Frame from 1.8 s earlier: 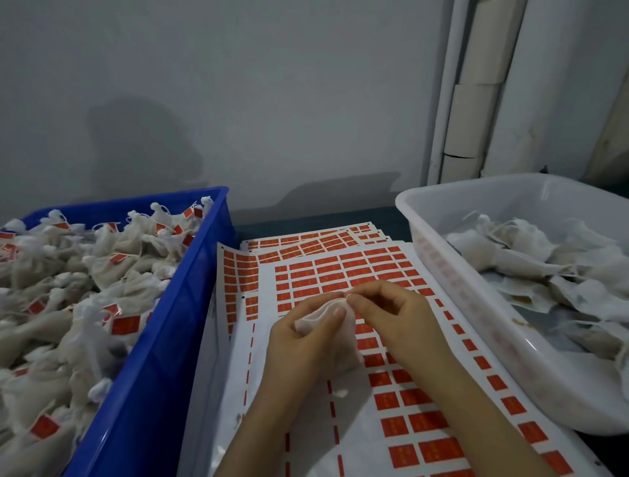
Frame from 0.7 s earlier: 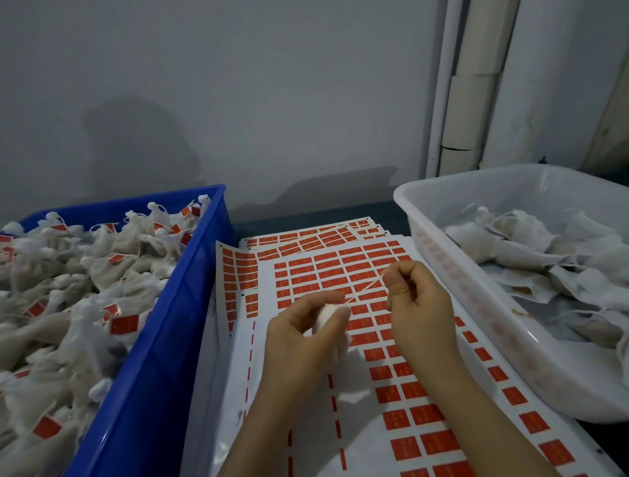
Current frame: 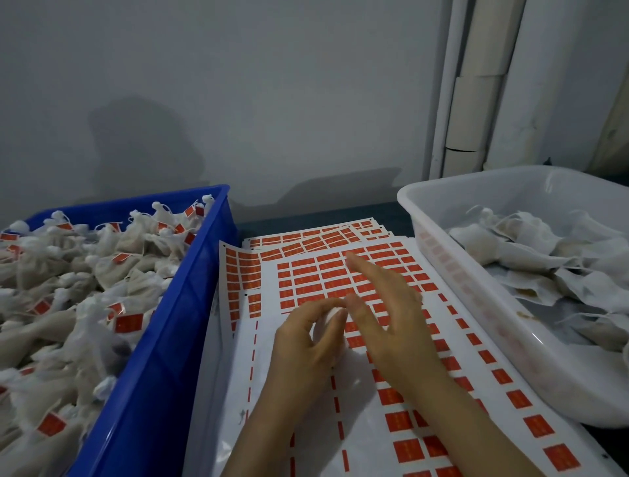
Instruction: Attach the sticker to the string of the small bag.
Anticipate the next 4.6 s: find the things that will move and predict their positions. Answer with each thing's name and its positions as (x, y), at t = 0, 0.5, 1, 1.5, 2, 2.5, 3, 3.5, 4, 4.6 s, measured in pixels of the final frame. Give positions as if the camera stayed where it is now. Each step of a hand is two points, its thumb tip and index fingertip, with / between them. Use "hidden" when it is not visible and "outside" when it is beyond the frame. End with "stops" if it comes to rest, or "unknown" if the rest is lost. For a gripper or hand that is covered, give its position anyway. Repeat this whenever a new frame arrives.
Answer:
small white drawstring bag: (327, 329) (329, 324) (328, 318) (311, 330) (317, 332) (318, 328) (314, 333) (327, 336) (340, 348) (319, 357)
left hand: (345, 309)/(351, 299) (346, 307)/(347, 304) (331, 316)/(329, 311) (318, 298)/(319, 304) (318, 311)/(318, 307) (301, 305)/(311, 318) (313, 300)/(312, 291) (315, 299)/(317, 304) (329, 313)/(337, 320) (311, 297)/(319, 298)
right hand: (341, 298)/(340, 263) (339, 306)/(335, 300) (337, 308)/(336, 305) (318, 330)/(315, 329) (322, 330)/(320, 320) (327, 328)/(330, 327) (321, 331)/(324, 331) (333, 315)/(332, 305) (335, 306)/(335, 297) (339, 299)/(327, 287)

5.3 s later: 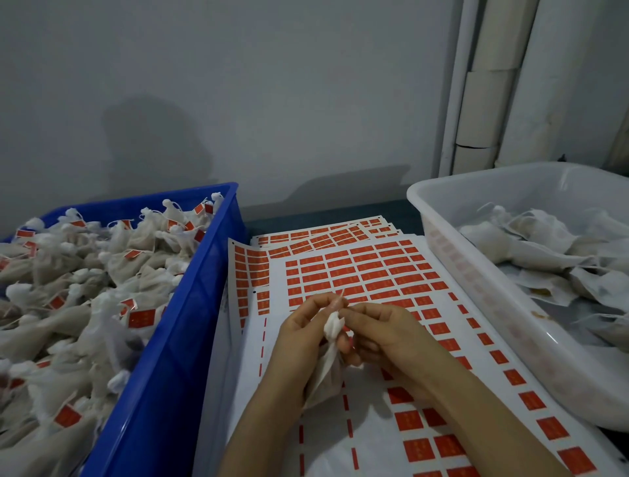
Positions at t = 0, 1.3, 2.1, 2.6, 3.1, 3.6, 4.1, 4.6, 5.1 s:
small white drawstring bag: (326, 366) (355, 357) (358, 360) (382, 365) (365, 380) (303, 376) (311, 389) (308, 392) (319, 388)
red label sticker: hidden hidden hidden hidden hidden (345, 329) (345, 329) (343, 329) (361, 317)
left hand: (336, 300)/(350, 296) (362, 310)/(360, 302) (366, 320)/(363, 319) (343, 299)/(375, 339) (347, 316)/(358, 328) (302, 312)/(309, 325) (310, 320)/(313, 326) (312, 323)/(315, 331) (331, 316)/(336, 303)
right hand: (341, 307)/(323, 312) (358, 303)/(354, 316) (365, 286)/(359, 297) (363, 287)/(357, 296) (347, 298)/(341, 294) (322, 348)/(329, 322) (326, 338)/(327, 327) (335, 330)/(333, 324) (363, 301)/(364, 304)

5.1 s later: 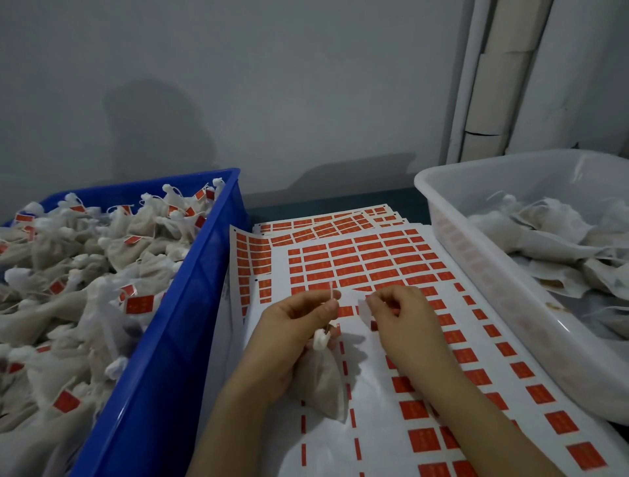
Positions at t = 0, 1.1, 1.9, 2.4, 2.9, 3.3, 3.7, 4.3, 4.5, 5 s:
small white drawstring bag: (321, 378) (332, 374) (334, 377) (338, 373) (337, 370) (338, 376) (333, 362) stops
red label sticker: (365, 307) (336, 297) (341, 300) (344, 295) (343, 291) (345, 296) (346, 292) (347, 292) (342, 286) (344, 287)
left hand: (335, 305)/(340, 292) (336, 292)/(342, 281) (337, 292)/(350, 284) (357, 302)/(354, 283) (342, 293)/(345, 283) (353, 297)/(341, 272) (353, 295)/(340, 288) (339, 293)/(340, 287) (332, 287)/(332, 278) (335, 289)/(335, 280)
right hand: (368, 290)/(368, 293) (345, 288)/(349, 271) (339, 292)/(345, 275) (348, 286)/(357, 273) (351, 281)/(350, 273) (356, 281)/(356, 288) (357, 282)/(360, 295) (358, 279)/(372, 258) (338, 291)/(354, 273) (350, 285)/(354, 288)

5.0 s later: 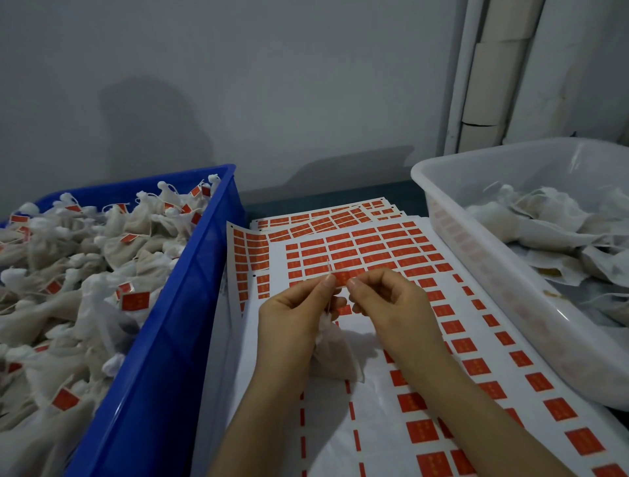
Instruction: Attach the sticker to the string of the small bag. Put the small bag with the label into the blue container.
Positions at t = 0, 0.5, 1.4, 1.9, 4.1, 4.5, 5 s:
small white drawstring bag: (335, 354) (336, 353) (336, 354) (337, 349) (39, 411) stops
red label sticker: (341, 279) (342, 280) (344, 282) (332, 292) hidden hidden hidden
left hand: (332, 282)/(332, 273) (332, 282)/(335, 277) (334, 281)/(334, 273) (330, 290)/(334, 291) (257, 248)/(255, 212) (343, 316)/(337, 292) (378, 347)/(343, 293)
right hand: (347, 277)/(351, 281) (349, 276)/(352, 280) (352, 271)/(355, 272) (337, 290)/(342, 296) (350, 296)/(343, 290) (349, 304)/(338, 301) (542, 244)/(521, 243)

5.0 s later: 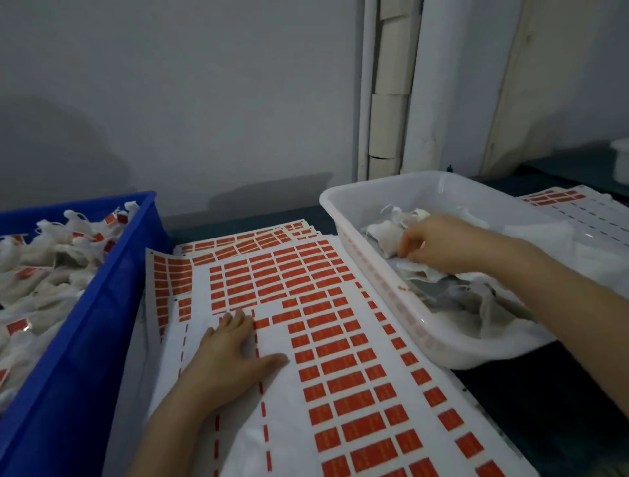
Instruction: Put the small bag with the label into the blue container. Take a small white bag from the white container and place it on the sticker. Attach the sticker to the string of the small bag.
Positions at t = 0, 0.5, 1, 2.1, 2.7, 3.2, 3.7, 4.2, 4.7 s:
small white drawstring bag: (420, 270) (413, 264) (360, 205) (255, 312) (250, 320) (252, 321) (251, 318) (254, 325) (236, 317)
left hand: (289, 350)/(261, 307) (288, 348)/(258, 306) (299, 333)/(263, 290) (255, 291)/(260, 290) (262, 291)/(260, 289) (252, 289)/(255, 288) (255, 295)/(256, 295) (273, 305)/(270, 298) (251, 302)/(234, 297)
right hand: (405, 253)/(394, 253) (419, 264)/(413, 262) (363, 175)/(351, 177) (262, 290)/(266, 287) (268, 287)/(271, 288) (277, 278)/(279, 282) (307, 256)/(304, 262) (302, 263)/(292, 270) (262, 295)/(263, 287)

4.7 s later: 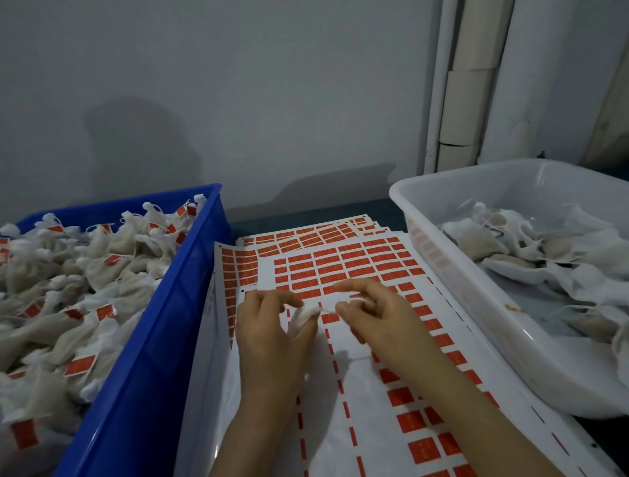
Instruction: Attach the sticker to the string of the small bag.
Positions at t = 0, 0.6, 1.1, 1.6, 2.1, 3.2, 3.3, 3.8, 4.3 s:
small white drawstring bag: (305, 323) (315, 318) (302, 322) (314, 332) (311, 328) (309, 326) (309, 326) (308, 323) (323, 340)
left hand: (319, 306)/(302, 300) (311, 302)/(325, 319) (315, 305)/(309, 297) (319, 323)/(316, 313) (303, 306)/(303, 307) (301, 305)/(311, 301) (304, 302)/(316, 296) (296, 299)/(303, 300) (313, 307)/(327, 325)
right hand: (332, 300)/(333, 292) (320, 311)/(329, 316) (312, 337)/(313, 341) (314, 337)/(317, 340) (311, 339)/(312, 342) (312, 327)/(317, 332) (312, 329)/(316, 330) (309, 330)/(308, 322) (329, 309)/(326, 318)

